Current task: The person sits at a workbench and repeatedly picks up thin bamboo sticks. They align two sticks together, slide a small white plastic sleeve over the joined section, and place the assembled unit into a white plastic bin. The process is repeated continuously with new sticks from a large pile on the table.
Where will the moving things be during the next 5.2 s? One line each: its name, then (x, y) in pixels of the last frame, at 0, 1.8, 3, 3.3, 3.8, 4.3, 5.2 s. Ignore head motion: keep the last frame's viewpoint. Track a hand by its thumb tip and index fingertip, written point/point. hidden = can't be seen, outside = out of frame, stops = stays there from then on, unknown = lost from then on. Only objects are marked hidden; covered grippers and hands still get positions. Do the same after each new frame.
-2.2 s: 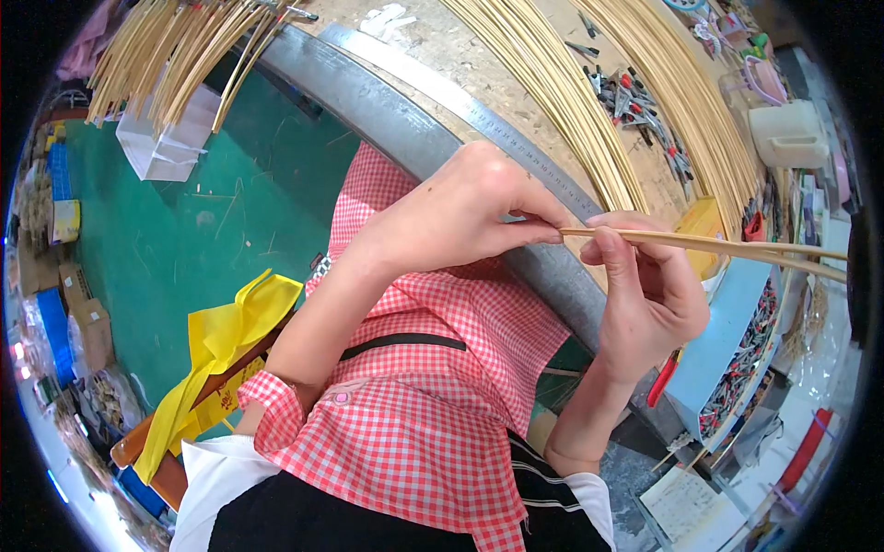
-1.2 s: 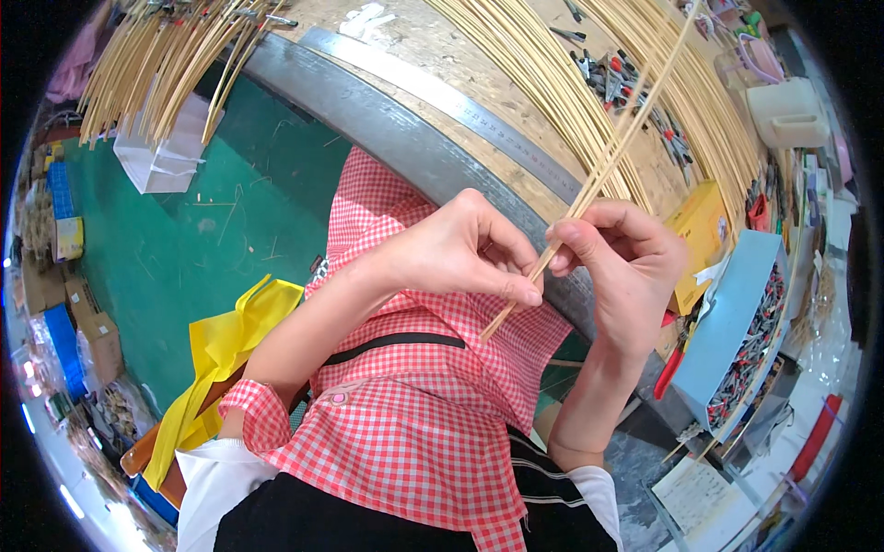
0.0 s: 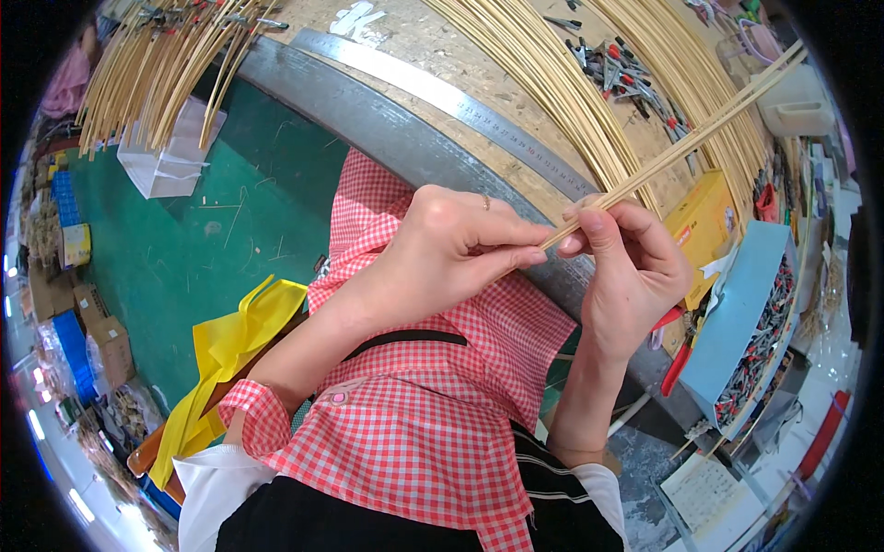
thin bamboo stick bundle: (677, 152) (624, 136) outside outside (618, 16) (688, 94) (721, 185)
red-tipped metal spring clip: hidden hidden hidden hidden (648, 148) (552, 228) (595, 231)
left hand: (534, 257)/(555, 235) (505, 175)/(506, 148) (415, 130)/(433, 137) (425, 132)/(442, 140) (445, 145)/(459, 155) (482, 180)/(490, 184) (523, 233)/(528, 237)
right hand: (586, 207)/(589, 204) (573, 153)/(565, 151) (622, 106)/(605, 67) (646, 113)/(635, 98) (651, 154)/(650, 136) (555, 245)/(562, 221) (598, 243)/(598, 210)

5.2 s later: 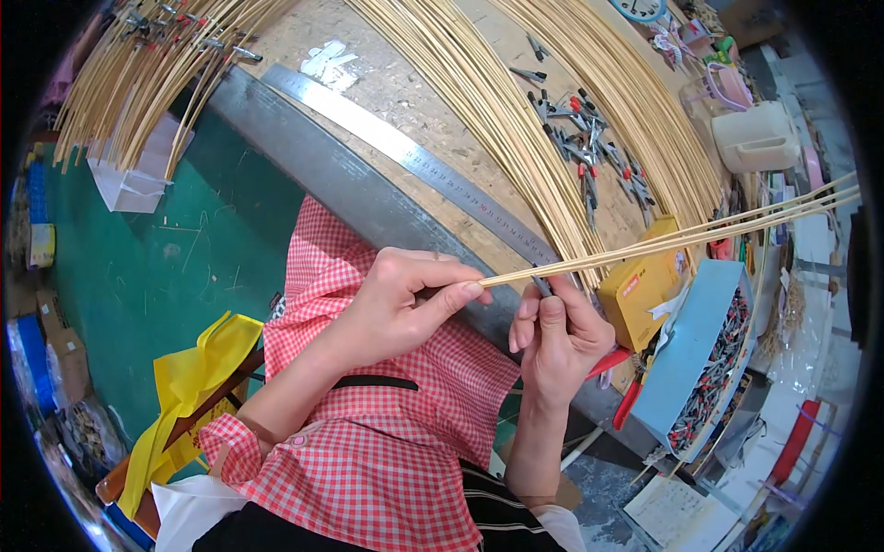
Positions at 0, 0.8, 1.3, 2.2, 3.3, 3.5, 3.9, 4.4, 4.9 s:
thin bamboo stick bundle: (670, 241) (665, 291) (532, 274) (547, 272) (591, 291) (591, 308) (544, 313) (525, 312) (521, 309)
red-tipped metal spring clip: (543, 287) (512, 310) (507, 296) (490, 302) (371, 307) (361, 303) (338, 293) (309, 281) (306, 289)
left hand: (472, 290)/(478, 292) (453, 294)/(456, 298) (578, 493)/(674, 421) outside/(769, 406) (472, 306)/(481, 246) (476, 318)/(493, 295) (433, 303)/(453, 280) (457, 312)/(472, 291) (458, 315)/(474, 295)
right hand: (545, 299)/(546, 268) (620, 293)/(623, 276) (601, 272)/(595, 263) (580, 272)/(575, 263) (441, 299)/(438, 291) (430, 307)/(429, 296) (582, 325)/(593, 310) (546, 317)/(546, 300) (544, 312)/(544, 297)

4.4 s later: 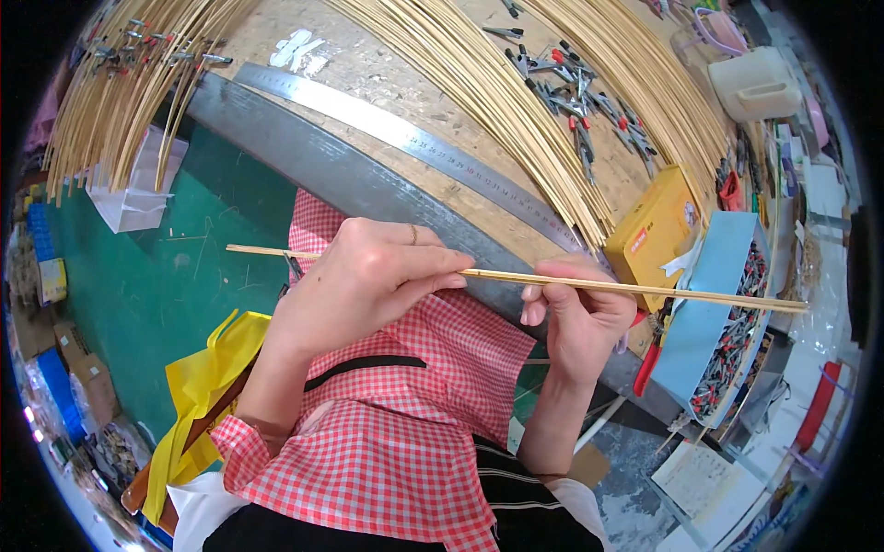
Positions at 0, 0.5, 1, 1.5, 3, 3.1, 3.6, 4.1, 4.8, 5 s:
thin bamboo stick bundle: (522, 277) (517, 274) (505, 278) (526, 284) (496, 223) (496, 223) (497, 218) (492, 212) (498, 257) (498, 260)
red-tipped metal spring clip: (294, 268) (293, 276) (279, 285) (284, 284) (283, 284) (283, 284) (280, 285) (273, 285) stops
silver metal spring clip: hidden hidden hidden hidden (495, 245) (495, 245) (494, 241) (496, 240) (497, 279) (492, 284)
left hand: (450, 282)/(463, 260) (451, 286)/(466, 263) (467, 286)/(478, 268) (468, 286)/(475, 286) (451, 237)/(454, 228) (451, 237)/(455, 228) (449, 232)/(454, 226) (444, 226)/(450, 217) (456, 257)/(466, 254) (437, 225)/(459, 233)
right hand: (546, 281)/(544, 262) (543, 275)/(541, 259) (533, 279)/(534, 265) (503, 288)/(503, 269) (494, 258)/(490, 236) (495, 259)/(491, 237) (496, 255)/(492, 234) (495, 258)/(493, 237) (570, 253)/(567, 227) (581, 257)/(570, 249)

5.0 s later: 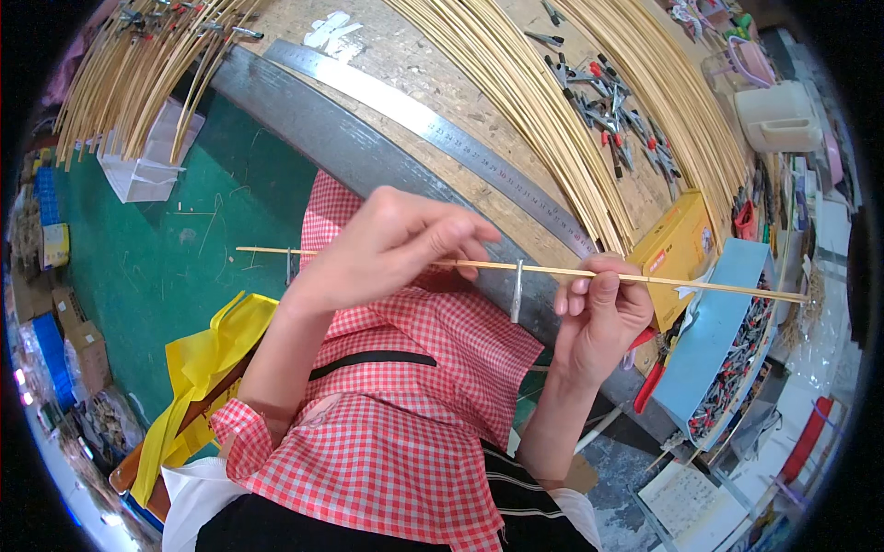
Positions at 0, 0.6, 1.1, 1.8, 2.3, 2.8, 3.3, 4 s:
thin bamboo stick bundle: (525, 268) (524, 294) (507, 276) (495, 228) (481, 225) (479, 226) (483, 226) (481, 253)
red-tipped metal spring clip: (289, 269) (273, 285) (273, 270) (255, 279) (250, 282) (247, 283) (252, 281) (250, 270)
dark metal spring clip: hidden hidden hidden (628, 165) (620, 233) (527, 240) (516, 248) (519, 271)
left hand: (470, 227)/(487, 237) (498, 299)/(504, 283) (480, 285)/(486, 269) (467, 229)/(463, 244) (467, 224)/(466, 237) (469, 223)/(468, 233) (476, 228)/(476, 231) (486, 255)/(485, 256)
right hand: (607, 273)/(596, 264) (463, 281)/(456, 263) (575, 280)/(577, 272) (621, 184)/(630, 168) (600, 225)/(604, 212) (528, 257)/(533, 230) (516, 263)/(514, 236) (562, 262)/(564, 236)

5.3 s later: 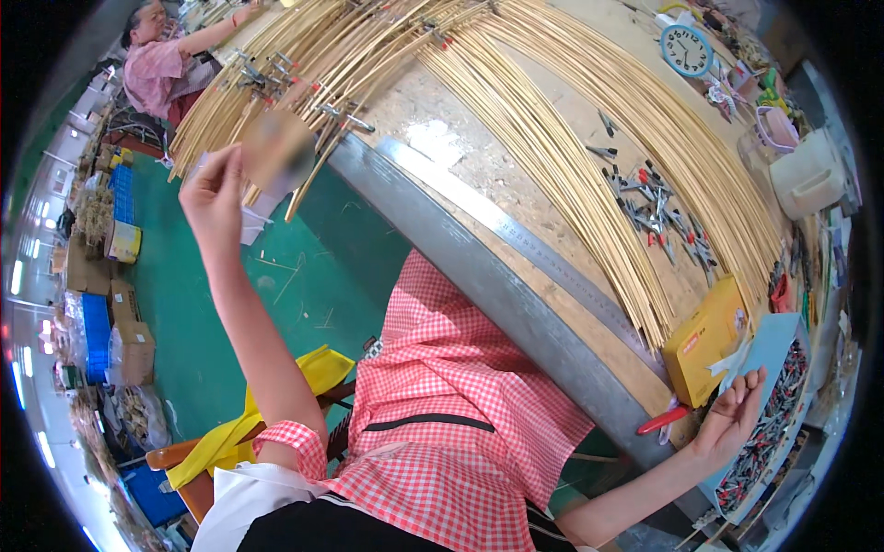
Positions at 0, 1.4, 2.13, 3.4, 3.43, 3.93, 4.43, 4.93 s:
thin bamboo stick bundle: hidden (646, 110) (600, 185) (442, 194) (442, 198) (438, 215) (447, 220) (460, 237)
left hand: (242, 154)/(245, 145) (358, 191)/(374, 173) (485, 269)/(506, 245) (481, 245)/(496, 239) (481, 245)/(496, 240) (472, 256)/(491, 251) (484, 266)/(498, 265) (487, 263)/(502, 263)
right hand: (760, 390)/(761, 365) (741, 239)/(744, 239) (687, 347)/(686, 335) (555, 367)/(554, 347) (553, 368)/(552, 348) (540, 372)/(535, 352) (620, 286)/(623, 286) (675, 357)/(676, 361)

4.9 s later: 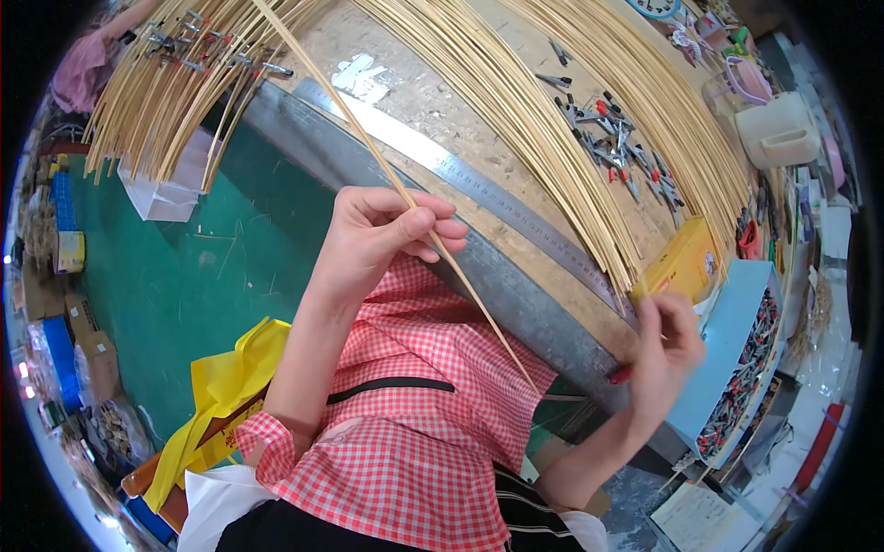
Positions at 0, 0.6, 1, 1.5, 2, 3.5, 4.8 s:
thin bamboo stick bundle: (394, 179) (383, 170) (374, 165) (389, 143) (603, 233) (638, 118) (681, 216)
grey metal spring clip: hidden hidden hidden hidden hidden (623, 154) (555, 280)
left hand: (427, 207)/(445, 205) (417, 197)/(437, 191) (408, 194)/(431, 188) (465, 245)/(478, 243) (522, 326)/(532, 285) (472, 231)/(482, 230) (509, 285)/(519, 285)
right hand: (648, 305)/(648, 310) (549, 334)/(555, 332) (533, 344)/(539, 340) (493, 317)/(500, 308) (558, 284)/(561, 278) (621, 184)/(619, 174) (557, 284)/(551, 263)

